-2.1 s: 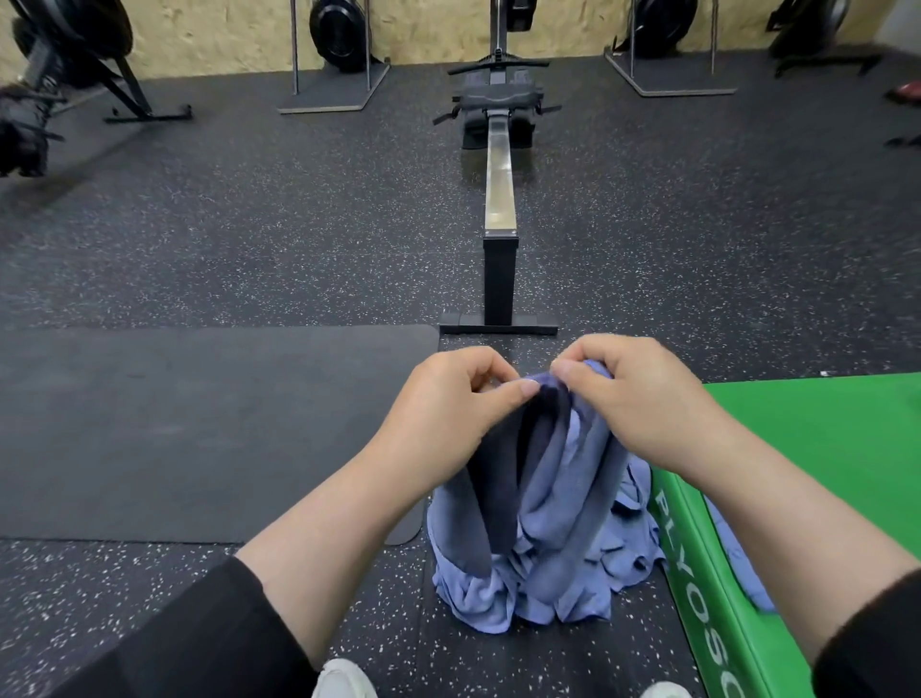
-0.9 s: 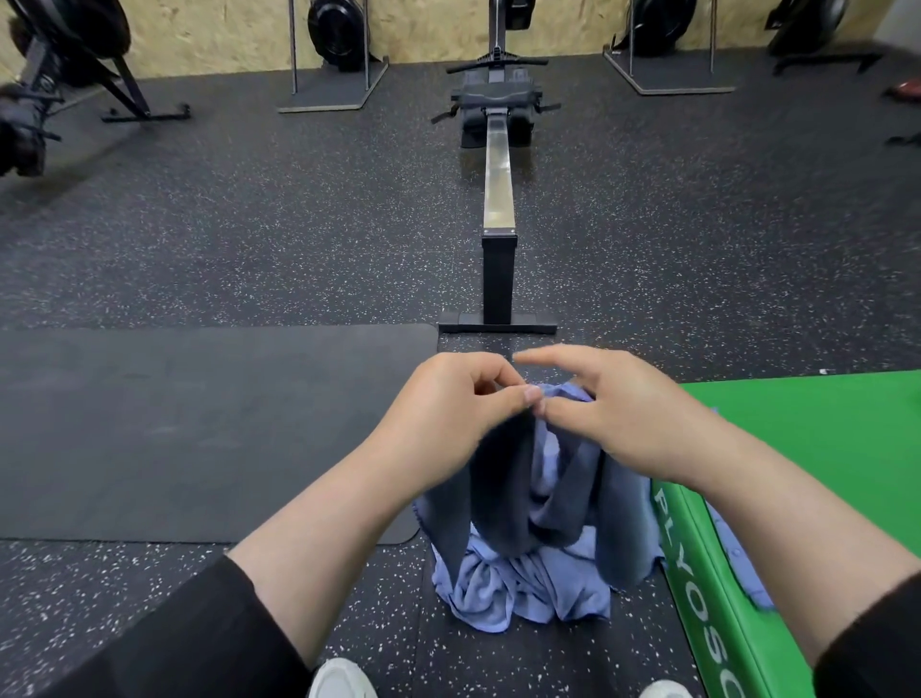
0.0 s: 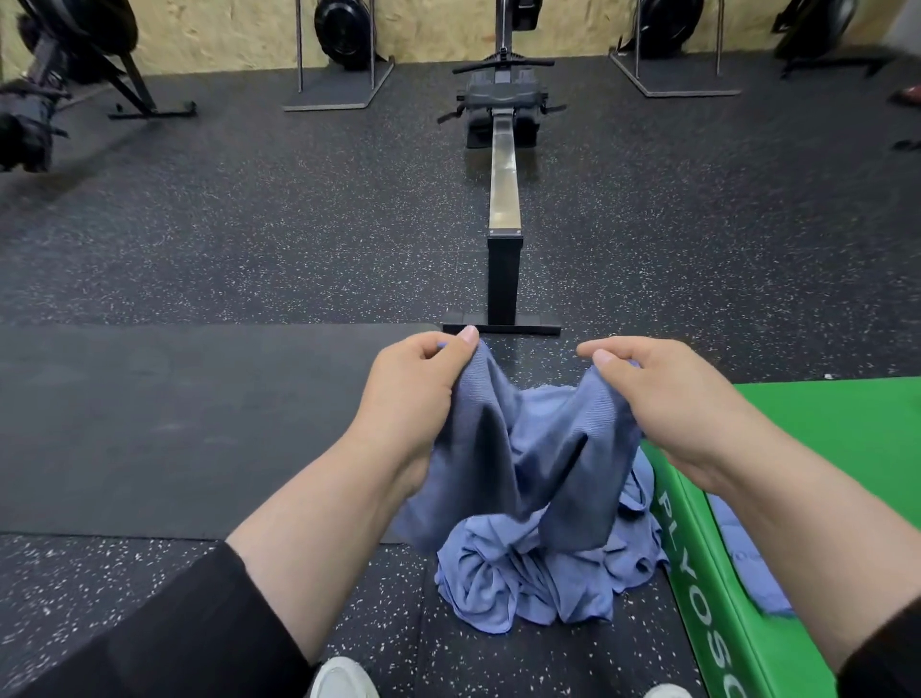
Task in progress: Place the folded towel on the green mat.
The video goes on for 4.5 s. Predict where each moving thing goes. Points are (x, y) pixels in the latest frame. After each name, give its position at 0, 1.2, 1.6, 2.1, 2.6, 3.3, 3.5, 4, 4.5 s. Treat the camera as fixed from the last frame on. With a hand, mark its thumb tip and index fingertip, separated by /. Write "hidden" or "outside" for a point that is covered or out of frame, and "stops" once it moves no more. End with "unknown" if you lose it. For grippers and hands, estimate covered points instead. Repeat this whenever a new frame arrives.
blue microfiber towel: (521, 453) (517, 478) (540, 478) (558, 472) (530, 456) (538, 442) (537, 444) (520, 459) (519, 450)
left hand: (477, 329)/(477, 360) (532, 363)/(539, 374) (541, 401)/(556, 413) (542, 402)/(540, 411) (522, 377)/(503, 423) (350, 388)/(366, 391) (349, 399)/(363, 393) (366, 392)/(379, 385) (367, 351)/(349, 380)
right hand: (593, 351)/(570, 351) (552, 373)/(523, 380) (549, 358)/(530, 374) (578, 372)/(547, 380) (602, 342)/(583, 356) (662, 339)/(643, 347) (658, 363)/(658, 370) (664, 376)/(690, 379) (690, 387)/(701, 383)

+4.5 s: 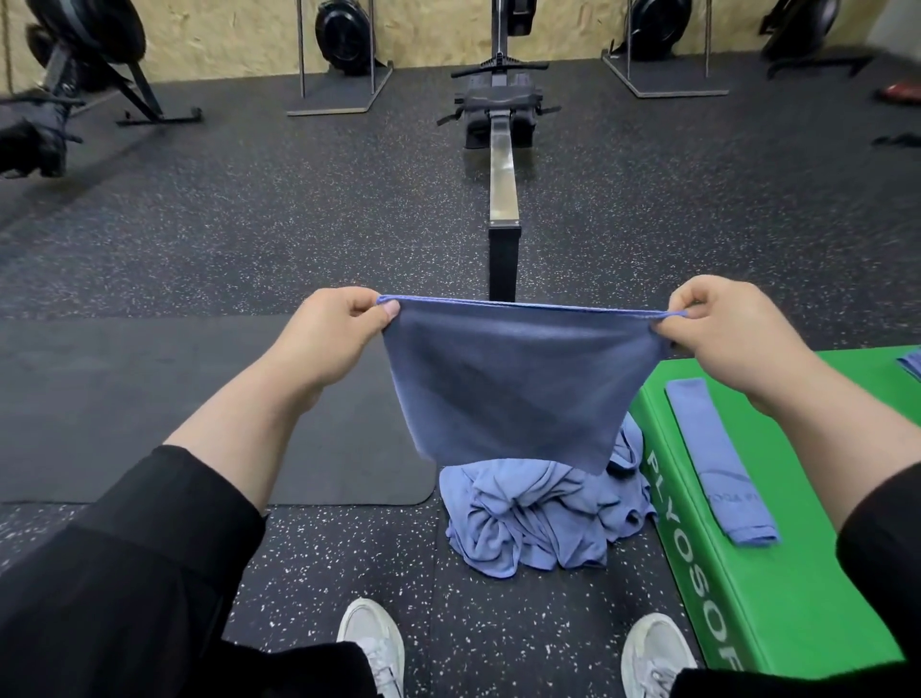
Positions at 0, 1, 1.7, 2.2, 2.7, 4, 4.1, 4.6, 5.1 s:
blue microfiber towel: (521, 379) (548, 419) (544, 377) (516, 368) (525, 374) (526, 374) (521, 375) (532, 389) (516, 370)
left hand: (400, 299)/(383, 328) (534, 384)/(518, 379) (412, 371)/(419, 372) (371, 309)/(380, 316) (387, 294)/(388, 321) (515, 346)/(553, 344) (491, 340)/(519, 333) (489, 386)/(475, 393) (466, 334)/(450, 335)
right hand: (656, 326)/(665, 321) (555, 306)/(551, 321) (631, 290)/(620, 301) (647, 304)/(640, 310) (669, 297)/(660, 303) (538, 328)/(523, 333) (547, 339)/(521, 335) (567, 327)/(538, 332) (575, 325)/(563, 337)

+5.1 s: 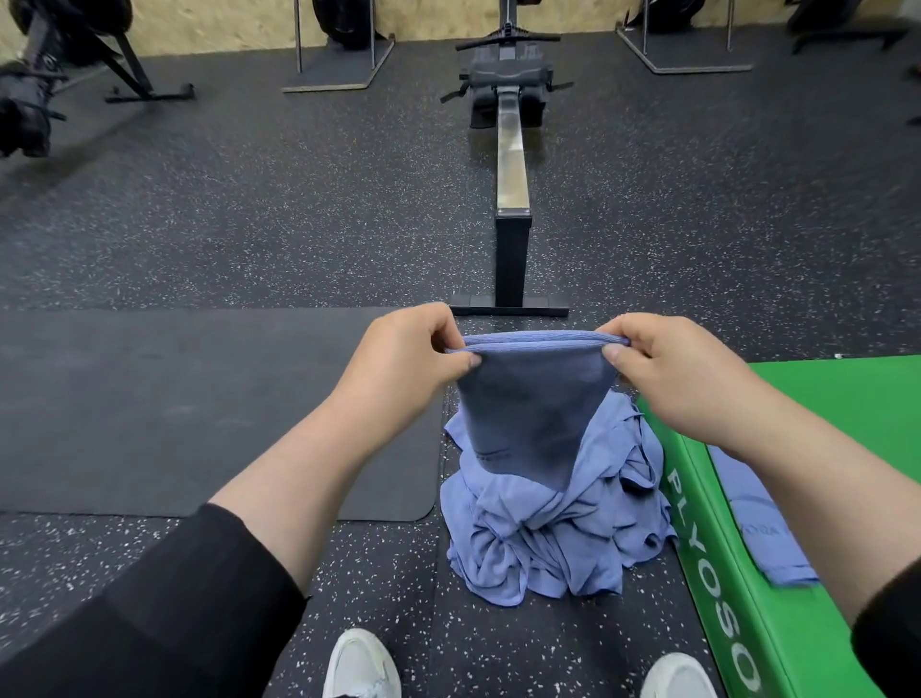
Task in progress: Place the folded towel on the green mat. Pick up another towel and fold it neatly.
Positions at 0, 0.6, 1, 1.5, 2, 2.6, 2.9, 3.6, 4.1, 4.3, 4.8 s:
blue microfiber towel: (532, 403) (524, 398) (545, 417) (502, 424) (532, 407) (513, 397) (508, 388) (570, 379) (777, 408) (782, 446) (761, 468)
left hand: (472, 358)/(452, 361) (455, 325)/(470, 332) (503, 359)/(490, 375) (473, 344)/(491, 329) (534, 339)/(519, 338) (474, 270)/(473, 275) (482, 288)/(485, 286) (515, 263)/(515, 269) (722, 334)/(728, 325) (732, 370)/(742, 362) (762, 515)/(758, 510)
right hand: (605, 348)/(590, 362) (574, 349)/(580, 340) (559, 352)/(570, 352) (516, 380)/(502, 374) (546, 355)/(541, 320) (518, 352)/(527, 382) (501, 393)/(510, 390) (628, 449)/(614, 426) (853, 498)/(835, 466) (831, 537)/(832, 498) (784, 549)/(783, 526)

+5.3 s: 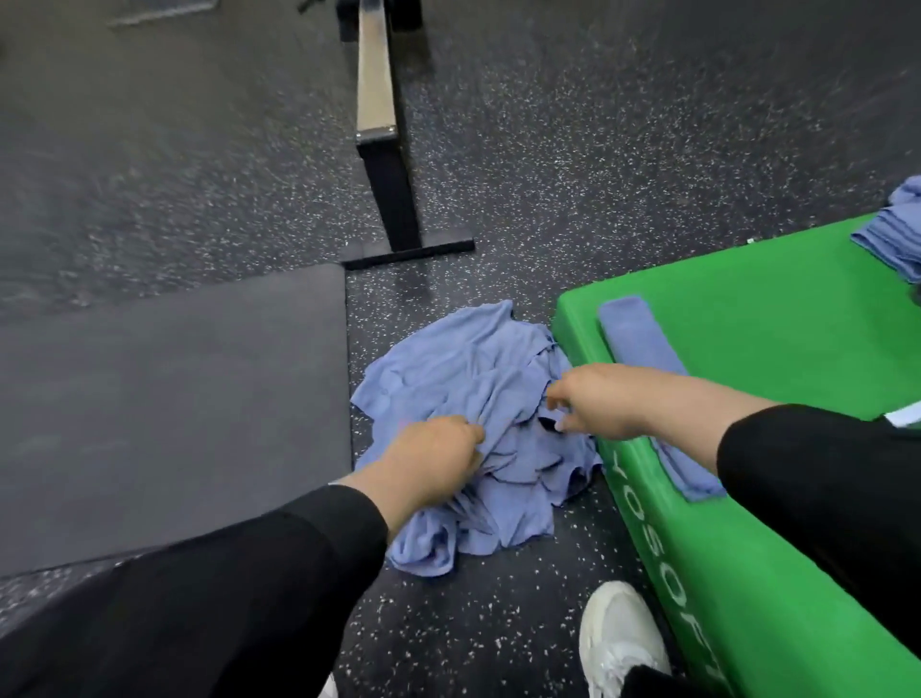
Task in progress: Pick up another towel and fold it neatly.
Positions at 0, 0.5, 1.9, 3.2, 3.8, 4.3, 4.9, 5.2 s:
blue microfiber towel: (453, 381) (453, 381) (434, 386) (383, 392) (408, 439) (367, 390) (412, 436) (406, 428)
left hand: (477, 446)/(469, 444) (424, 439)/(425, 434) (355, 392)/(341, 475) (182, 299)/(185, 350) (283, 303)/(294, 263) (92, 243)/(114, 291) (271, 324)/(284, 305) (241, 304)/(215, 330)
right hand: (556, 422)/(548, 403) (497, 452)/(474, 424) (408, 253)/(389, 280) (360, 283)/(348, 300) (299, 303)/(310, 318) (309, 318)/(343, 345) (297, 330)/(274, 344) (293, 340)/(303, 362)

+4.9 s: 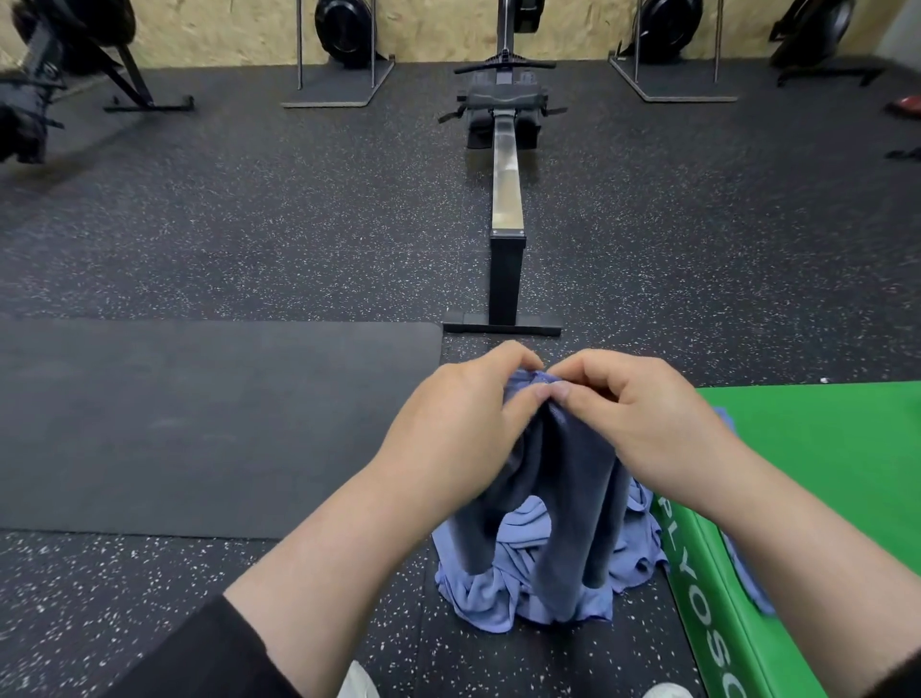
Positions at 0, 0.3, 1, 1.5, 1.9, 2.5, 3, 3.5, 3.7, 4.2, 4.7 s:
blue microfiber towel: (554, 482) (551, 475) (554, 496) (541, 446) (555, 497) (575, 486) (547, 479) (526, 466) (504, 459) (520, 466) (523, 457)
left hand: (550, 380)/(546, 369) (533, 365)/(513, 377) (545, 385)/(530, 392) (486, 349)/(485, 343) (551, 387)/(522, 407) (554, 396)/(556, 363) (498, 363)/(499, 350) (483, 347)/(478, 375) (476, 346)/(474, 367) (483, 358)/(493, 325) (532, 368)/(538, 377)
right hand: (550, 386)/(538, 392) (547, 392)/(553, 407) (552, 392)/(533, 396) (559, 381)/(563, 402) (555, 390)/(544, 399) (554, 393)/(540, 398) (556, 395)/(559, 408) (553, 400)/(569, 418) (565, 379)/(593, 413) (564, 394)/(544, 418) (563, 401)/(525, 402)

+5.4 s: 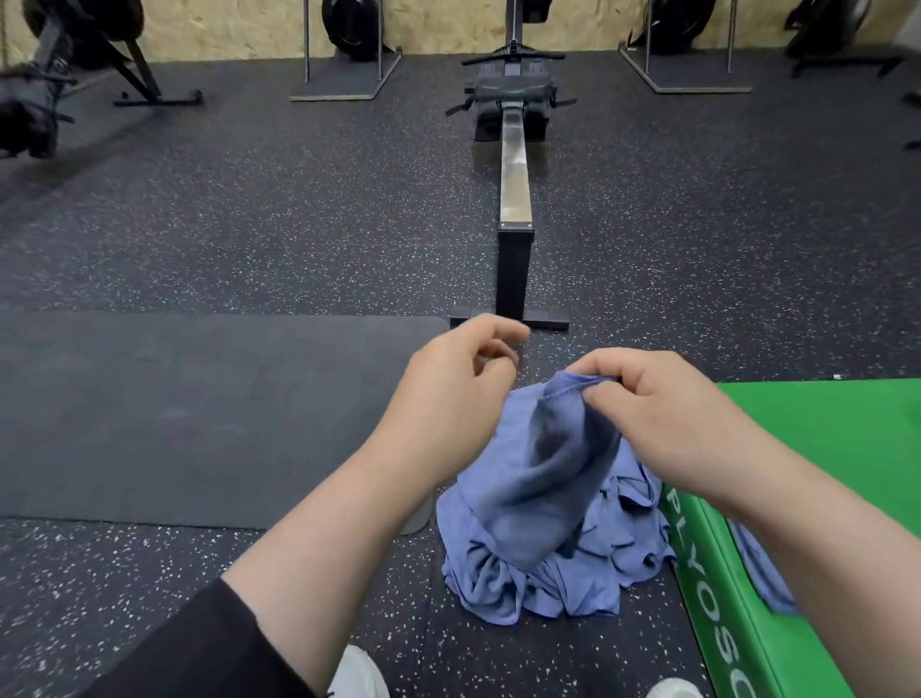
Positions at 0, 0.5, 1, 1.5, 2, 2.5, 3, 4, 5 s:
blue microfiber towel: (550, 468) (547, 488) (545, 424) (529, 457) (531, 423) (522, 454) (485, 458) (548, 435) (511, 413)
left hand: (503, 363)/(536, 341) (529, 421)/(524, 425) (365, 406)/(388, 408) (364, 374)/(396, 374) (371, 402)/(402, 391) (367, 358)/(350, 383) (513, 370)/(504, 392) (522, 431)/(491, 423) (357, 340)/(362, 361)
right hand: (593, 399)/(553, 405) (631, 365)/(593, 377) (678, 372)/(635, 370) (674, 367)/(668, 362) (685, 367)/(682, 367) (684, 376)/(691, 375) (547, 438)/(550, 356) (600, 314)/(592, 335) (703, 331)/(687, 343)

